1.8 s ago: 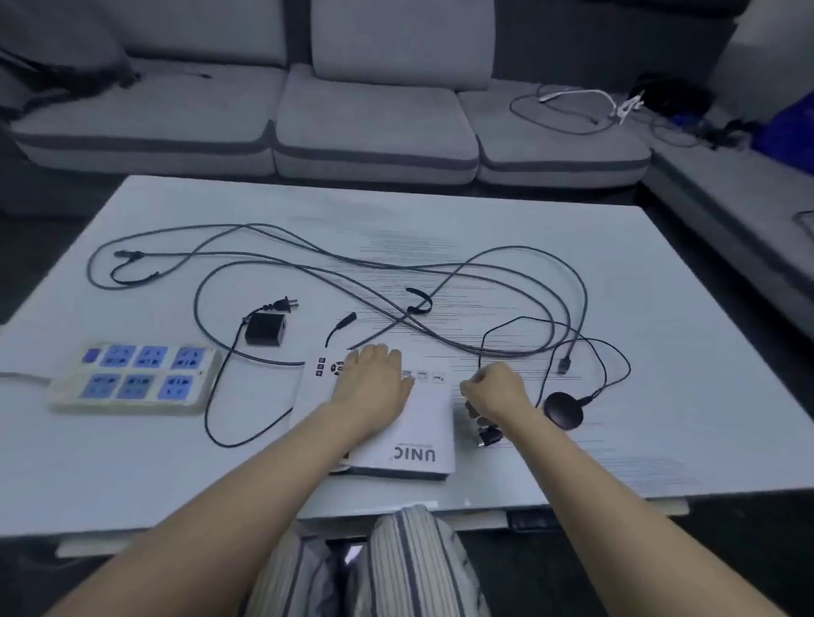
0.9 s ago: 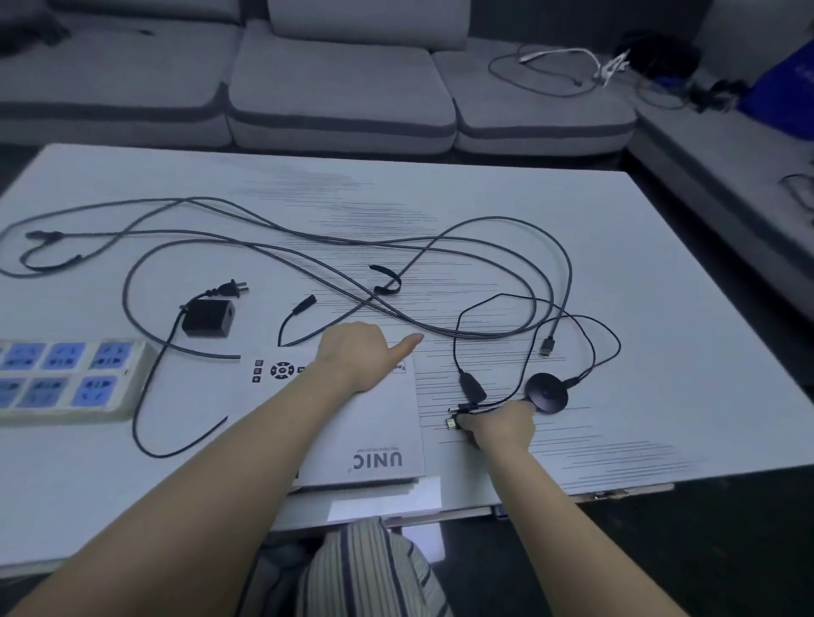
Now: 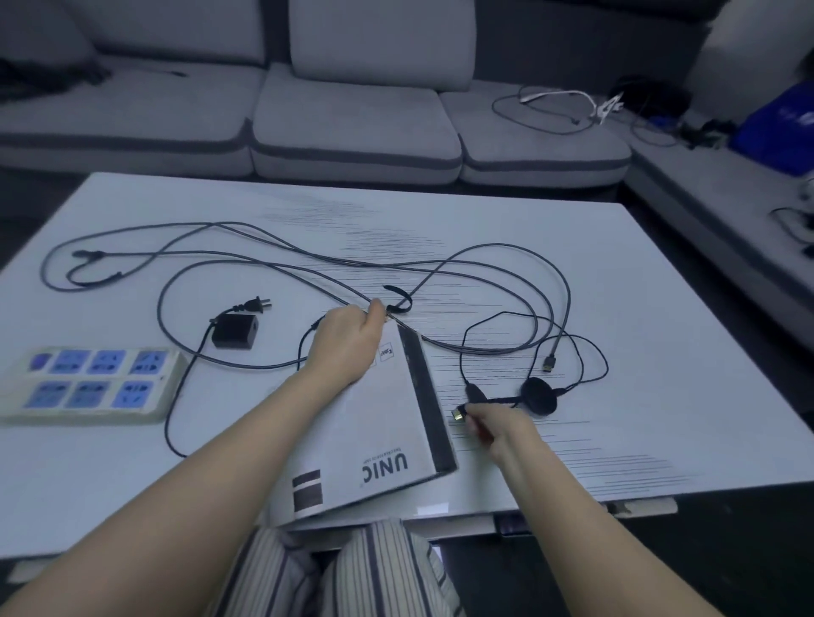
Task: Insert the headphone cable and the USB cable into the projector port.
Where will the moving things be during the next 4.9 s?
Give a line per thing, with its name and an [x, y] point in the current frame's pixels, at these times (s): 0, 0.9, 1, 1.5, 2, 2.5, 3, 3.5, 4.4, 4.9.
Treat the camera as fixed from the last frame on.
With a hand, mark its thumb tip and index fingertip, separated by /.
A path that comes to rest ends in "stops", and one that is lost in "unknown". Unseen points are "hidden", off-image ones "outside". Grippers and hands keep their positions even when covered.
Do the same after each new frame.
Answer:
white UNIC projector: [362, 426] [342, 423] [340, 425] [340, 424] [342, 425] [339, 426] [342, 423] [343, 424] stops
round black dongle with flat cable: [537, 396] [462, 344] [460, 345] [467, 352] [471, 359] [462, 331] [464, 336] [461, 337] [459, 364] [459, 364]
left hand: [372, 293]/[355, 337] [335, 294]/[331, 332] [332, 294]/[330, 332] [330, 294]/[334, 329] [334, 293]/[318, 334] [333, 293]/[316, 334] [335, 296]/[317, 335] [340, 296]/[320, 335] [349, 308]/[332, 350] unknown
right hand: [463, 411]/[473, 409] [370, 353]/[374, 348] [365, 356]/[372, 353] [363, 361]/[371, 361] [371, 360]/[377, 362] [362, 356]/[369, 363] [360, 351]/[369, 364] [358, 347]/[374, 367] [450, 338]/[449, 341] unknown

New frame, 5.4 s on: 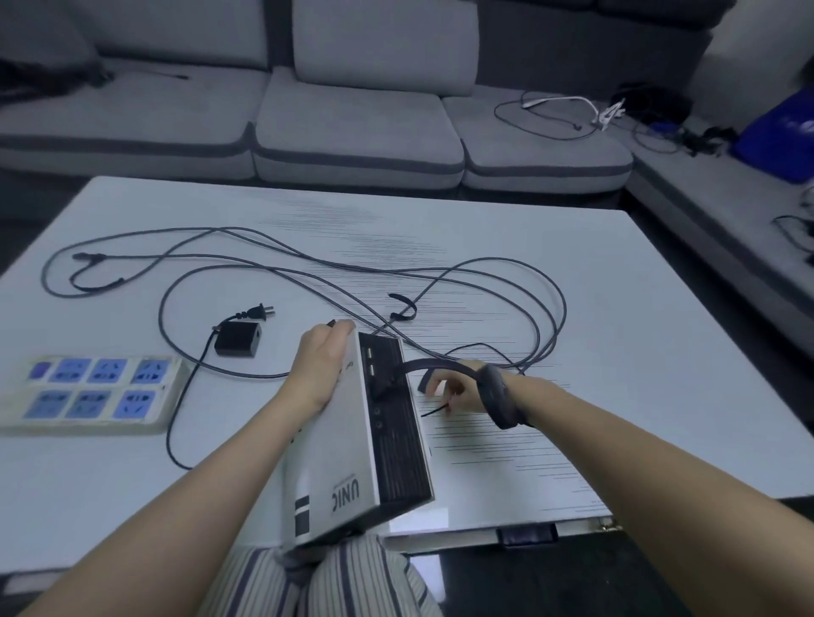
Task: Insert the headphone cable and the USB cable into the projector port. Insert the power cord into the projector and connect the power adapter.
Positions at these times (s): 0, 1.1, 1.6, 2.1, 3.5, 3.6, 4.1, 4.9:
white UNIC projector: [354, 440] [341, 439] [341, 441] [349, 440] [346, 440] [345, 441] [373, 438] [394, 452]
thin black USB cable: [464, 379] [455, 335] [447, 346] [453, 384] [465, 383] [465, 383] [566, 431] [577, 382]
left hand: [352, 316]/[336, 345] [331, 319]/[324, 341] [331, 318]/[326, 344] [339, 314]/[328, 351] [344, 319]/[337, 368] [342, 318]/[336, 366] [404, 325]/[382, 362] [424, 360]/[396, 390]
right hand: [451, 393]/[440, 397] [421, 292]/[411, 301] [409, 300]/[408, 322] [374, 339]/[418, 348] [372, 345]/[393, 345] [365, 346]/[390, 346] [436, 371]/[463, 387] [463, 391]/[472, 407]

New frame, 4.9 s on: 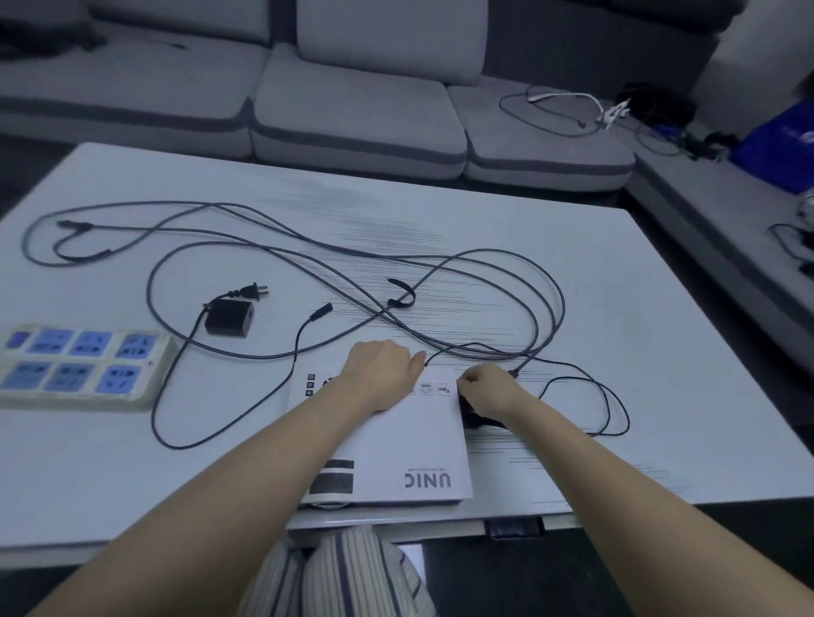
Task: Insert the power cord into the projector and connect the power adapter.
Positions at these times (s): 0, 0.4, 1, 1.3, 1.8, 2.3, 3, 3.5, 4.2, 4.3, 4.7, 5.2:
white UNIC projector: [388, 439] [370, 438] [364, 442] [371, 438] [371, 438] [371, 438] [373, 440] [369, 433] [384, 430] [385, 429] [378, 429] [373, 431]
black power cord: [165, 443] [165, 443] [143, 417] [149, 418] [149, 387] [206, 456] [195, 455] [53, 464] [81, 435] [78, 434] [84, 436] [93, 426]
left hand: [422, 347]/[392, 376] [293, 348]/[291, 353] [291, 368]/[270, 377] [298, 341]/[289, 337] [248, 373]/[271, 377] [286, 378]/[282, 366] [287, 354]/[285, 349] [272, 376]/[282, 370] [314, 350]/[324, 350] [317, 348]/[327, 347] [314, 353]/[323, 349] [288, 361]/[287, 363]
right hand: [460, 380]/[469, 396] [383, 347]/[400, 345] [307, 338]/[334, 373] [317, 337]/[336, 367] [318, 338]/[336, 369] [323, 338]/[340, 366] [319, 337]/[338, 362] [335, 334]/[353, 356] [354, 320]/[378, 338] [356, 319]/[379, 336] [353, 321]/[374, 343] [350, 328]/[370, 351]

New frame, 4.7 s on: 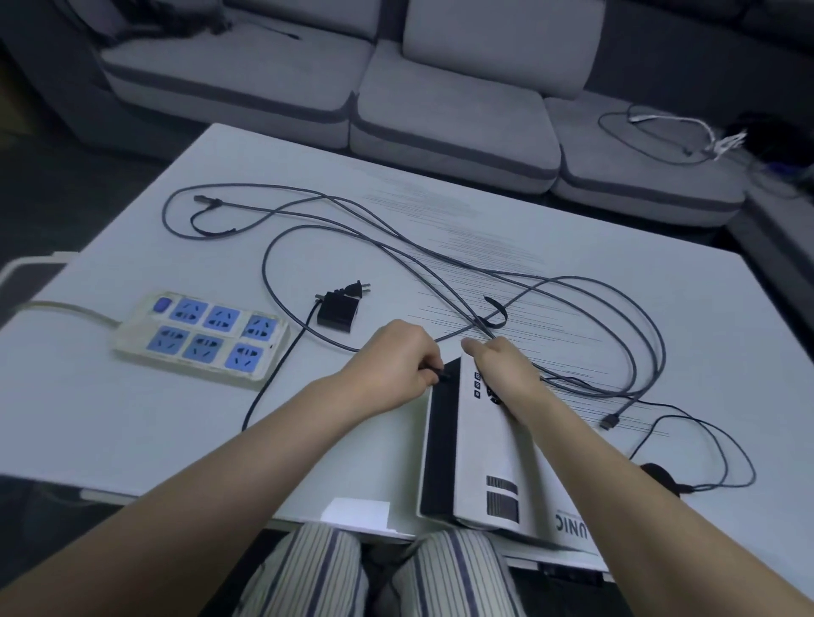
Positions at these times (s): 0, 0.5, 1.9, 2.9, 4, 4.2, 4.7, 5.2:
white UNIC projector: [492, 458] [484, 458] [458, 443] [436, 419] stops
black power cord: [247, 420] [253, 409] [278, 483] [272, 410] [257, 440] [245, 443] [229, 440] [223, 448]
left hand: [437, 369]/[443, 366] [411, 372]/[411, 375] [296, 337]/[305, 339] [262, 292]/[256, 305] [139, 278]/[161, 286] [163, 309]/[157, 288] [164, 317]/[165, 312] [175, 318]/[158, 323]
right hand: [466, 339]/[490, 367] [461, 345]/[481, 373] [432, 337]/[438, 366] [317, 345]/[319, 324] [191, 282]/[173, 271] [159, 289]/[143, 281] [236, 332]/[221, 323] [247, 347]/[227, 333]

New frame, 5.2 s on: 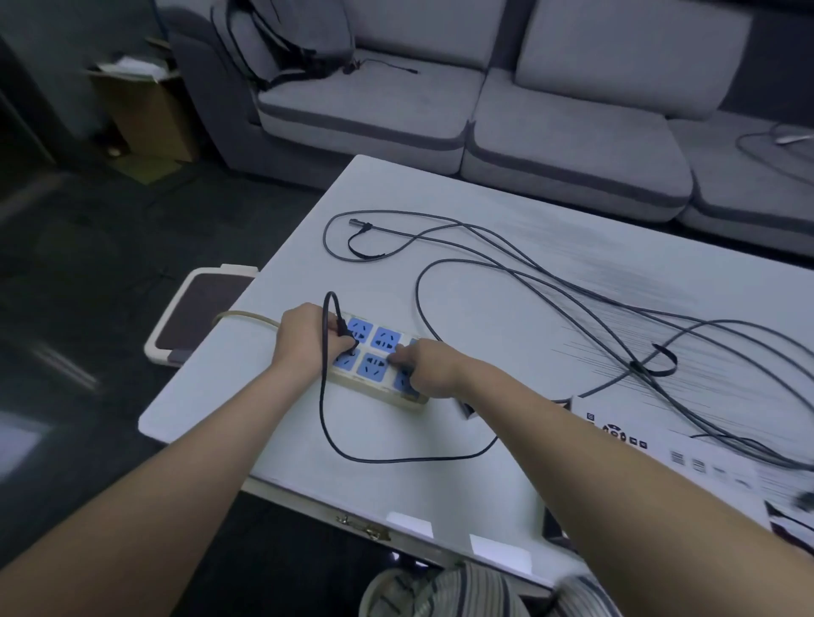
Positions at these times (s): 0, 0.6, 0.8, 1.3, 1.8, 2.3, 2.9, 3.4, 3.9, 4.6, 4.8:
black power cord: [354, 459] [352, 461] [356, 479] [357, 486] [357, 487] [368, 459] stops
small black power adapter: [466, 408] [466, 408] [466, 408] [466, 408] [466, 408] [466, 408] [466, 408] [479, 395] [481, 397] [476, 402] [467, 407]
left hand: [354, 337]/[343, 341] [354, 341]/[339, 337] [349, 348]/[336, 346] [336, 346]/[334, 340] [342, 352]/[334, 357] [345, 303]/[366, 293] [505, 351]/[524, 350] [488, 396]/[479, 372] [501, 411]/[479, 360] [499, 410]/[473, 392] [493, 415]/[464, 383]
right hand: [417, 372]/[391, 354] [418, 369]/[390, 356] [419, 368]/[390, 356] [416, 368]/[390, 357] [418, 374]/[393, 358] [473, 367]/[444, 350] [650, 392]/[604, 369] [654, 408]/[622, 396] [637, 397]/[612, 386] [687, 408]/[652, 397] [705, 418]/[682, 413]

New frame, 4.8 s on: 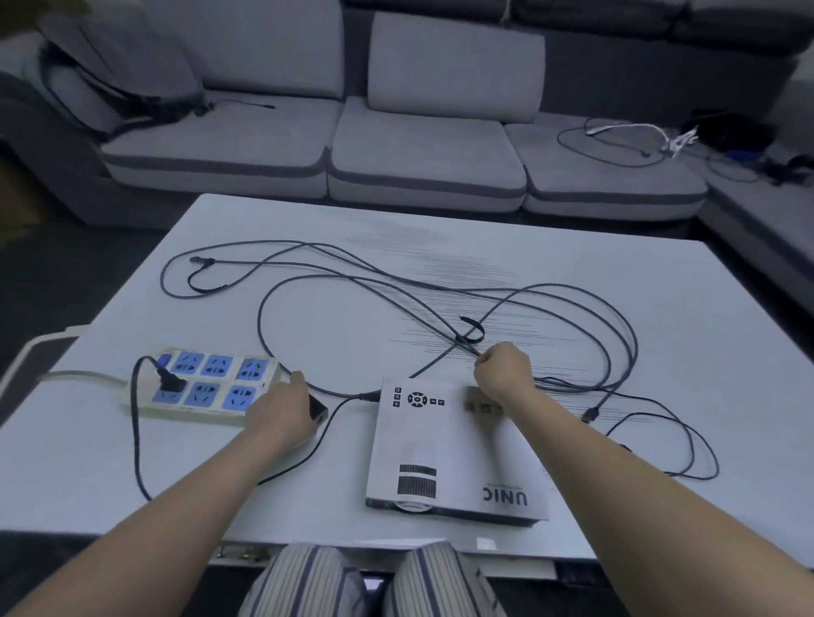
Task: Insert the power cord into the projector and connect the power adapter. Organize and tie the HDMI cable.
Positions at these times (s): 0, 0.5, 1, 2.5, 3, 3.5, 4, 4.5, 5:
small black power adapter: [314, 410] [314, 419] hidden [272, 458] [272, 458] [272, 458] hidden hidden hidden
long black HDMI cable: [417, 295] [417, 295] [417, 299] [432, 201] [343, 128] outside outside outside outside
left hand: [324, 410]/[297, 388] [318, 381]/[318, 369] [393, 351]/[399, 353] outside unknown
right hand: [490, 368]/[481, 369] [564, 398]/[567, 402] [566, 405]/[576, 410] [606, 147]/[619, 169] unknown

